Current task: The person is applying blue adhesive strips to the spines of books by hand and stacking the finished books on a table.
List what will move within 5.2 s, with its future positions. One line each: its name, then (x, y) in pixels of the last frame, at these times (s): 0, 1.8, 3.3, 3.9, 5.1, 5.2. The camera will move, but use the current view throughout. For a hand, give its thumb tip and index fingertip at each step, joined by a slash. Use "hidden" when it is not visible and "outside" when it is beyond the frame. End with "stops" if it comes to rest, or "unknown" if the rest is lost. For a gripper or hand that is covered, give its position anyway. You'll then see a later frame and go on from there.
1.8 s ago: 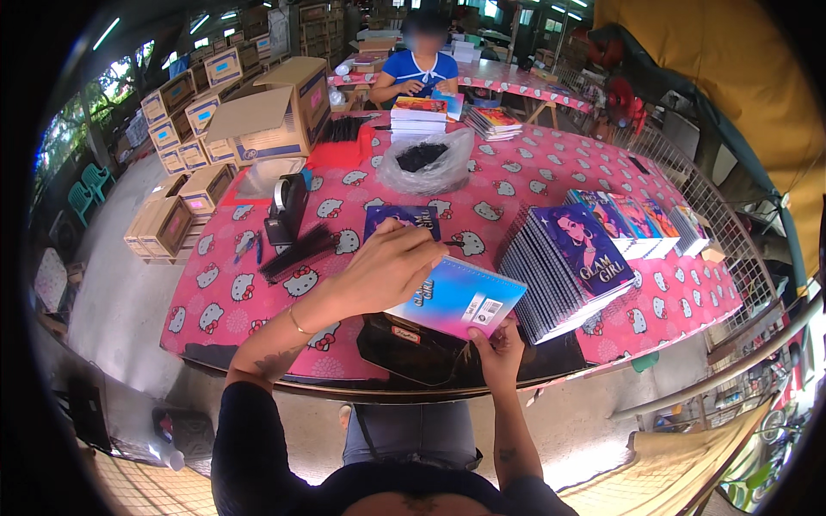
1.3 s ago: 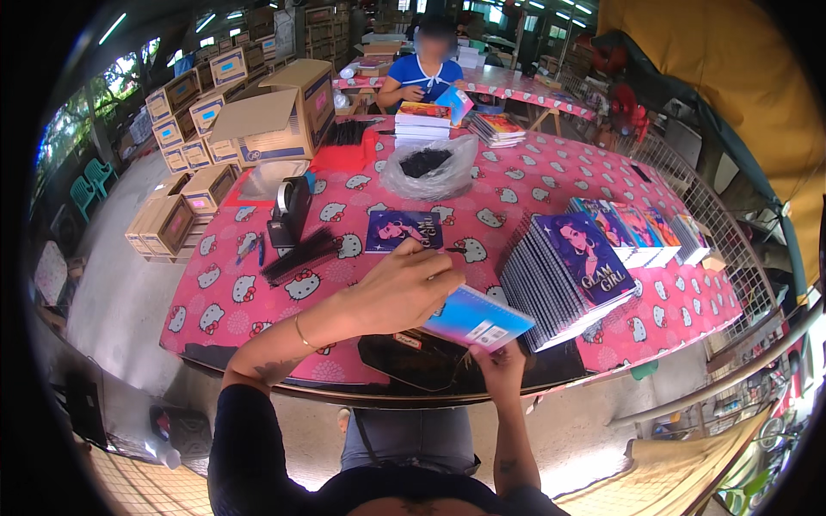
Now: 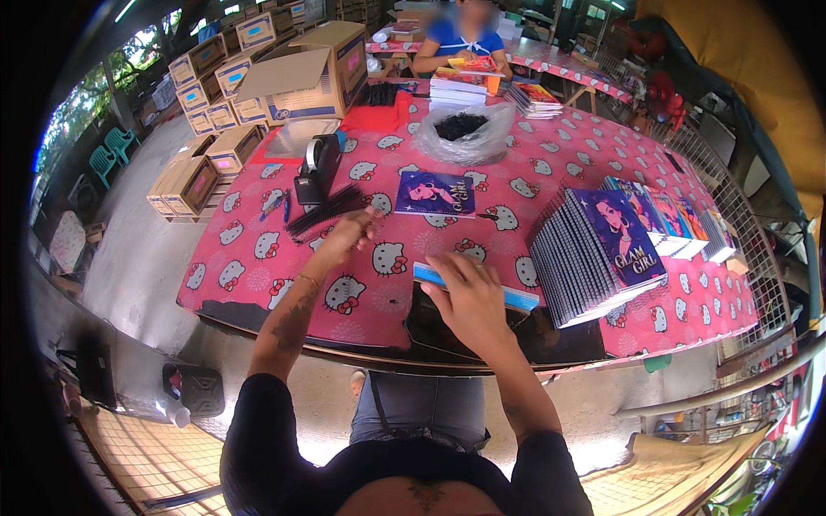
thin black spiral binding coil: (370, 222) (395, 263) (398, 259) (398, 260) (405, 260) (408, 263)
left hand: (370, 214)/(377, 225) (409, 267)/(404, 262) (412, 261)/(406, 254) (411, 268)/(405, 264) (443, 282)/(422, 230) (436, 330)/(427, 282)
right hand: (433, 284)/(438, 263) (423, 269)/(428, 262) (424, 270)/(427, 265) (423, 271)/(427, 265) (445, 282)/(441, 270) (458, 289)/(454, 274)

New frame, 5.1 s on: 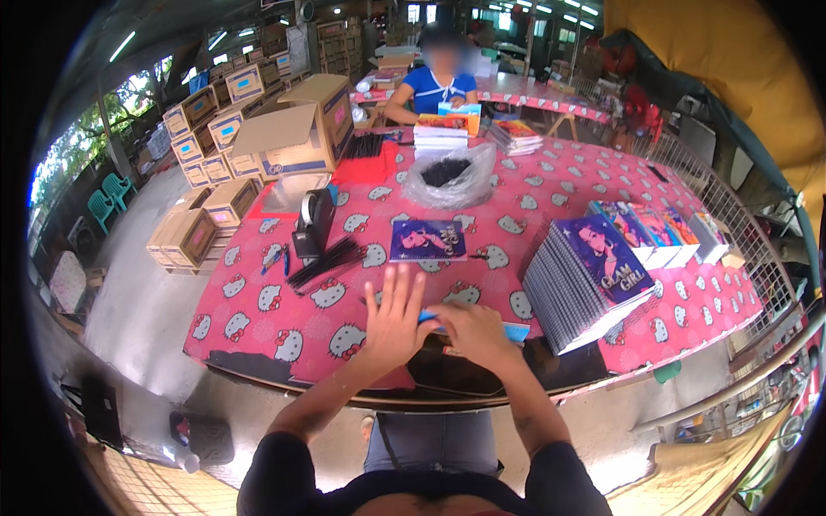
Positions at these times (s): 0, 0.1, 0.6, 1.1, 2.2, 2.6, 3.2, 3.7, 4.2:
purple and blue Glam Girl notebook: (470, 326) (461, 325) (461, 327) (462, 326) (435, 324) (430, 318) (430, 319) (431, 319) (515, 255)
thin black spiral binding coil: (401, 307) (405, 309) (419, 310) (430, 311) (422, 311) (426, 305) (433, 310) (436, 310) (473, 269)
left hand: (438, 325)/(415, 277) (436, 370)/(423, 326) (443, 353)/(438, 307) (459, 350)/(457, 304) (470, 377)/(473, 331) (479, 367)/(484, 315) (479, 338)/(474, 324) (466, 335)/(474, 322) (484, 197)/(483, 175)
right hand: (440, 324)/(435, 313) (452, 329)/(447, 315) (466, 335)/(460, 318) (482, 340)/(485, 305) (474, 343)/(473, 332) (472, 343)/(470, 329) (491, 337)/(488, 327) (489, 328)/(494, 325) (484, 346)/(495, 314)

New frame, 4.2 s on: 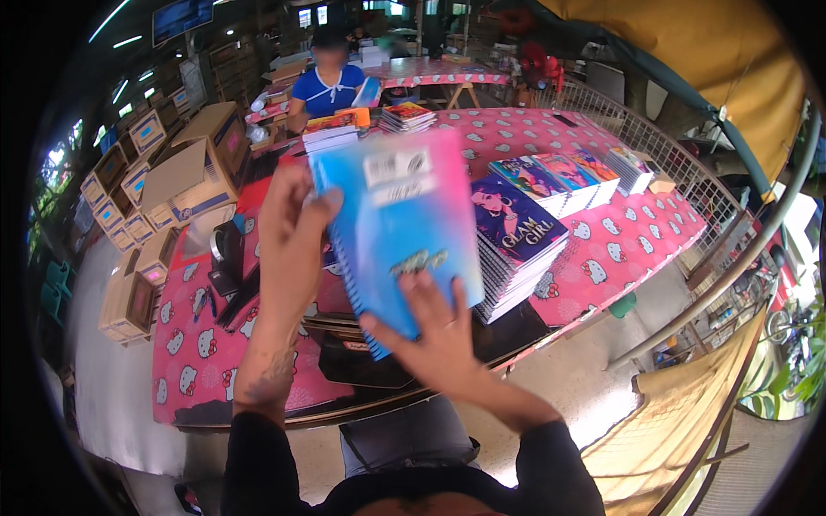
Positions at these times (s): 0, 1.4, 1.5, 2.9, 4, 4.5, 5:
purple and blue Glam Girl notebook: (398, 239) (499, 215) stops
purple and blue Glam Girl notebook: hidden (333, 250) (346, 253) (386, 285) (387, 320) (378, 324) (384, 318)
thin black spiral binding coil: hidden hidden hidden hidden hidden (282, 307) (299, 332)
left hand: (329, 194)/(328, 172) (326, 251)/(318, 234) (334, 256)/(326, 235) (330, 297)/(332, 282) (300, 315)/(290, 299) (283, 315)/(276, 310) (308, 335)/(305, 321)
right hand: (391, 338)/(380, 307) (384, 344)/(375, 320) (391, 343)/(384, 322) (412, 307)/(407, 295) (405, 332)/(414, 304) (407, 322)/(422, 288) (329, 324)/(330, 318)

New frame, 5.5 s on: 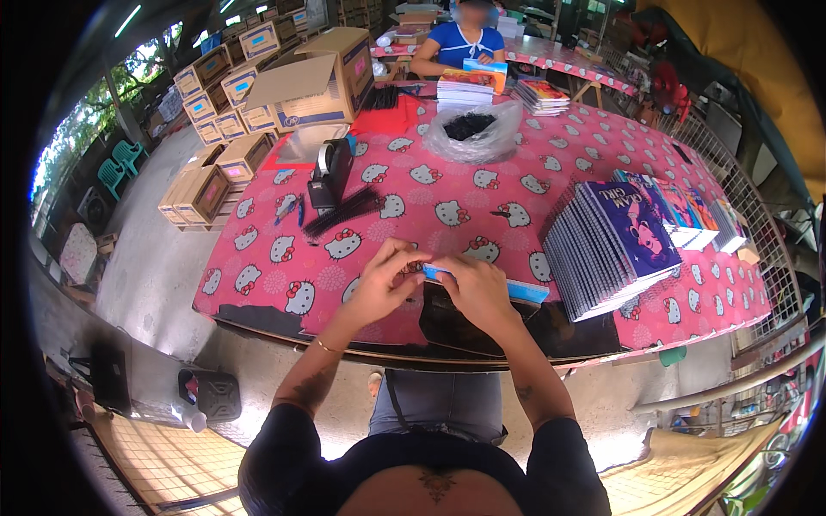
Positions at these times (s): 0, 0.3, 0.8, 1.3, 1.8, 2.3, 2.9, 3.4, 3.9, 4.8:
purple and blue Glam Girl notebook: (487, 283) (489, 283) (487, 281) (480, 284) (479, 285) (483, 290) (456, 279) (446, 278) (447, 275) (632, 167)
thin black spiral binding coil: (408, 262) (411, 259) (409, 259) (415, 266) (428, 266) (443, 272) (430, 261) (427, 261) (438, 263) (605, 183)
left hand: (421, 272)/(423, 257) (429, 267)/(426, 259) (444, 275)/(435, 241) (449, 294)/(431, 245) (455, 320)/(456, 273) (470, 326)/(477, 277) (473, 308)/(476, 250) (483, 309)/(488, 257) (496, 287)/(498, 269) (605, 195)/(624, 187)
right hand: (440, 275)/(439, 267) (456, 277)/(455, 269) (451, 272)/(453, 270) (478, 286)/(472, 272) (477, 285)/(472, 272) (513, 299)/(540, 253) (491, 297)/(500, 280) (482, 302)/(480, 296) (493, 298)/(490, 282) (679, 261)/(699, 252)

